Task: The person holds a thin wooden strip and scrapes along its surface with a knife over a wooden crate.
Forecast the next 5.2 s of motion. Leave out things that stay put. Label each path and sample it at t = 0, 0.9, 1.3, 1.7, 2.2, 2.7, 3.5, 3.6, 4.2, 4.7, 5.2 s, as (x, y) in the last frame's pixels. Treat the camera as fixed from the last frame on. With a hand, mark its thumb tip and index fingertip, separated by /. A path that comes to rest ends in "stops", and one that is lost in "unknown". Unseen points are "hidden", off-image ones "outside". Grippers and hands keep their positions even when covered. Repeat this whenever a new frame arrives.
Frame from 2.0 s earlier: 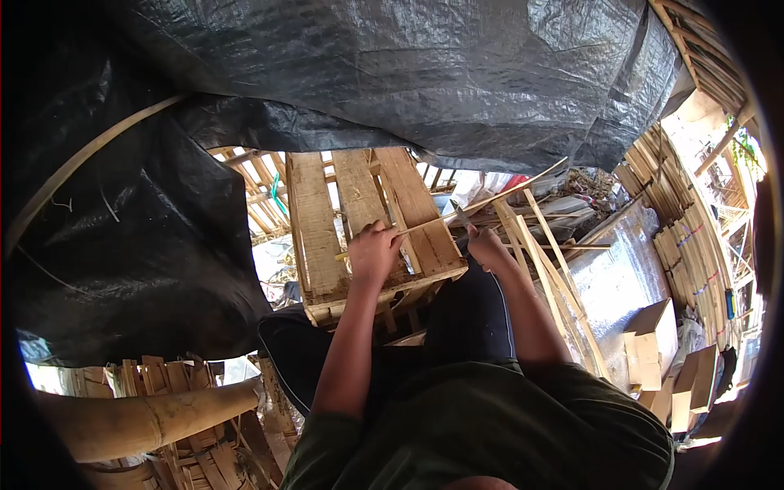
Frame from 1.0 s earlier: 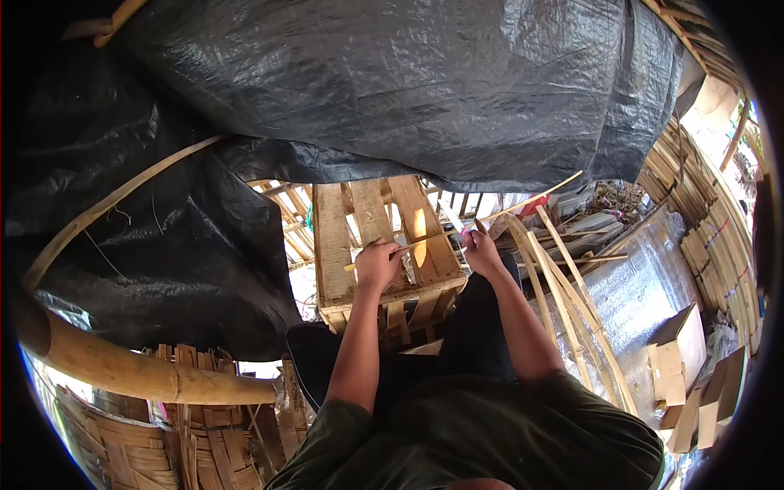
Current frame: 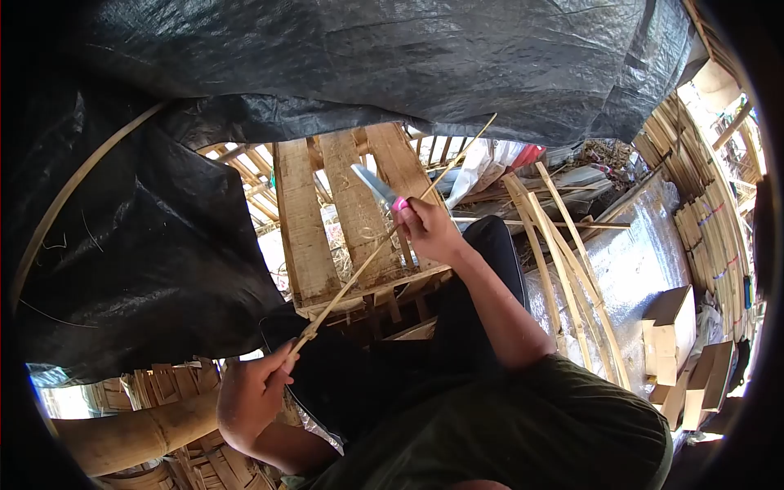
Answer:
thin wooden strip: (382, 244) (412, 205) (409, 208) (400, 215) (397, 214) (396, 217) (394, 219) (392, 219) (388, 223) (385, 224) (383, 226)
knife with pink handle: (393, 200) (427, 197) (445, 189) (422, 206) (405, 214) (410, 228) (405, 238) (409, 232) (395, 249) (376, 254) (385, 239)
left hand: (287, 358)/(290, 345) (345, 269)/(341, 262) (353, 277)/(348, 274) (351, 280)/(344, 275) (349, 279)/(344, 274) (347, 280)/(343, 275) (344, 280)/(340, 275) (342, 279)/(339, 275) (341, 281)/(336, 278) stops
right hand: (401, 210)/(405, 222) (435, 197)/(445, 212) (450, 190)/(461, 208) (427, 206)/(438, 217) (415, 215)/(432, 219) (413, 227)/(425, 235) (410, 249)/(413, 262) (422, 233)/(426, 248) (399, 260)/(400, 268) (381, 273)/(387, 282) (390, 251)/(393, 265)

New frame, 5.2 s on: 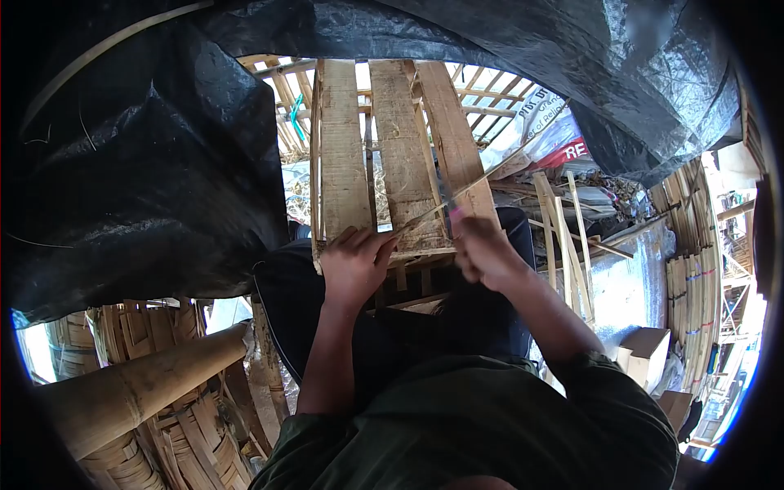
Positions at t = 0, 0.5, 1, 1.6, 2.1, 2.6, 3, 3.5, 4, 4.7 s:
thin wooden strip: (457, 195) (453, 199) (461, 187) (435, 205) (439, 203) (467, 188) (482, 189) (492, 193) (493, 191) (505, 178)
knife with pink handle: (453, 208) (446, 176) (386, 180) (401, 113) (414, 112) (506, 164) (482, 178) (477, 189) (495, 197) (523, 168)
left hand: (391, 240)/(386, 240) (391, 239)/(387, 238) (391, 240)/(385, 239) (390, 241)/(384, 235) (391, 238)/(385, 237) (398, 240)/(390, 239) (402, 242)/(392, 241) (406, 247)/(395, 250) (405, 240)/(393, 242) (419, 219)/(407, 215)
right hand: (454, 222)/(455, 238) (453, 187)/(460, 187) (388, 185)/(404, 185) (373, 129)/(378, 132) (389, 128)/(396, 132) (511, 163)/(515, 178) (490, 181)/(493, 197) (482, 188)/(487, 207) (502, 200)/(507, 219) (527, 168)/(527, 181)

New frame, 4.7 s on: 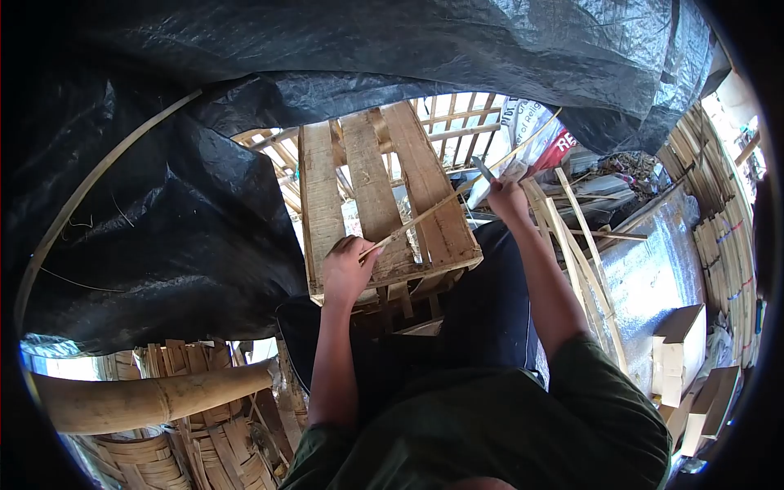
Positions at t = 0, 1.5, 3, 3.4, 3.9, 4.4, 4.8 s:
thin wooden strip: (452, 196) (449, 200) (428, 205) (425, 204) stops
knife with pink handle: (491, 179) (434, 214) (483, 193) (453, 210) (444, 217) (441, 223) (436, 221)
right hand: (493, 178)/(500, 191) (450, 216)/(460, 217) (477, 200)/(477, 215) (451, 221)/(458, 237) (439, 223)/(445, 239) (440, 227)/(442, 240) (431, 235)/(432, 250)

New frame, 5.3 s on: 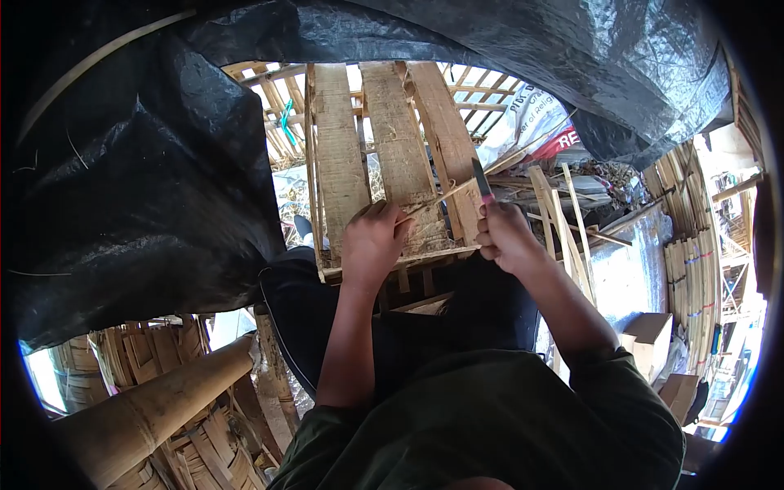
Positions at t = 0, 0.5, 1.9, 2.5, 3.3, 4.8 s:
thin wooden strip: (475, 179) (473, 180) (515, 166) (513, 167) (508, 178) (520, 177)
knife with pink handle: (486, 194) (472, 194) (521, 178) (521, 196) (554, 252) (518, 191)
left hand: (410, 223)/(396, 222) (411, 223)/(395, 224) (431, 197)/(414, 194) (431, 201)/(418, 197) (420, 214)/(409, 209) (439, 204)/(425, 199)
right hand: (470, 210)/(470, 227) (462, 201)/(462, 224) (536, 182)/(534, 183) (535, 199)/(530, 208) (560, 230)/(543, 239) (525, 199)/(526, 194)

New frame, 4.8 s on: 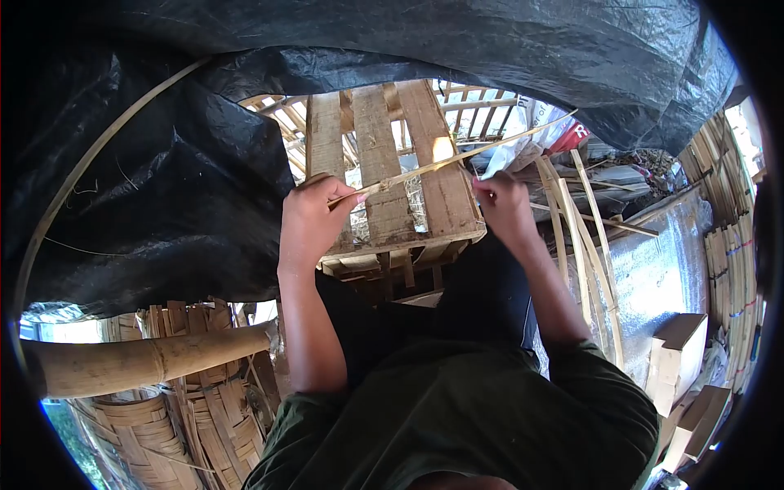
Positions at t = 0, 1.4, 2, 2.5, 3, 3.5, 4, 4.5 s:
thin wooden strip: (442, 163) (441, 178) (446, 181) (449, 180) (450, 182) (455, 186) (444, 194) (436, 175)
knife with pink handle: (474, 179) (393, 150) (444, 103) (481, 124) (496, 119) (485, 146) (487, 144) (518, 156)
left hand: (360, 197)/(346, 194) (362, 223)/(351, 224) (365, 227)/(354, 227) (366, 226)/(355, 225) (368, 228)/(355, 228) (335, 227)/(324, 218) (378, 220)/(370, 217) (373, 209)/(371, 211)
right hand: (484, 186)/(484, 181) (406, 146)/(408, 143) (452, 108)/(454, 104) (482, 132)/(486, 129) (498, 124)/(502, 124) (495, 158)/(499, 153) (499, 157)/(502, 152) (520, 163)/(522, 161)

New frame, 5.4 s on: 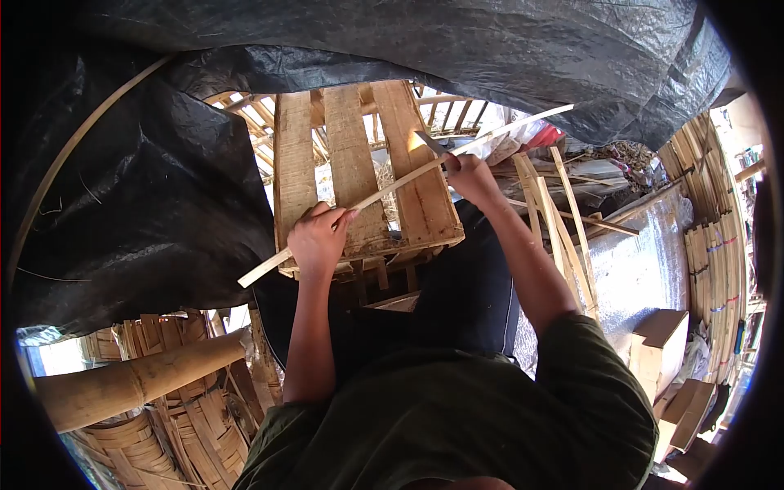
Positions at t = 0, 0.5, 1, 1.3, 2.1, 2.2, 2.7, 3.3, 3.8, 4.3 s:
knife with pink handle: (443, 153) (472, 146) (488, 144) (509, 141) (469, 147) (508, 139) (498, 139) (497, 142) (497, 146) (509, 138)
right hand: (455, 148)/(460, 166) (476, 145)/(478, 156) (482, 141)/(485, 153) (496, 143)/(496, 151) (475, 145)/(472, 158) (495, 140)/(484, 156) (494, 138)/(484, 152) (481, 143)/(476, 158) (494, 138)/(488, 157) (489, 152)/(498, 154)

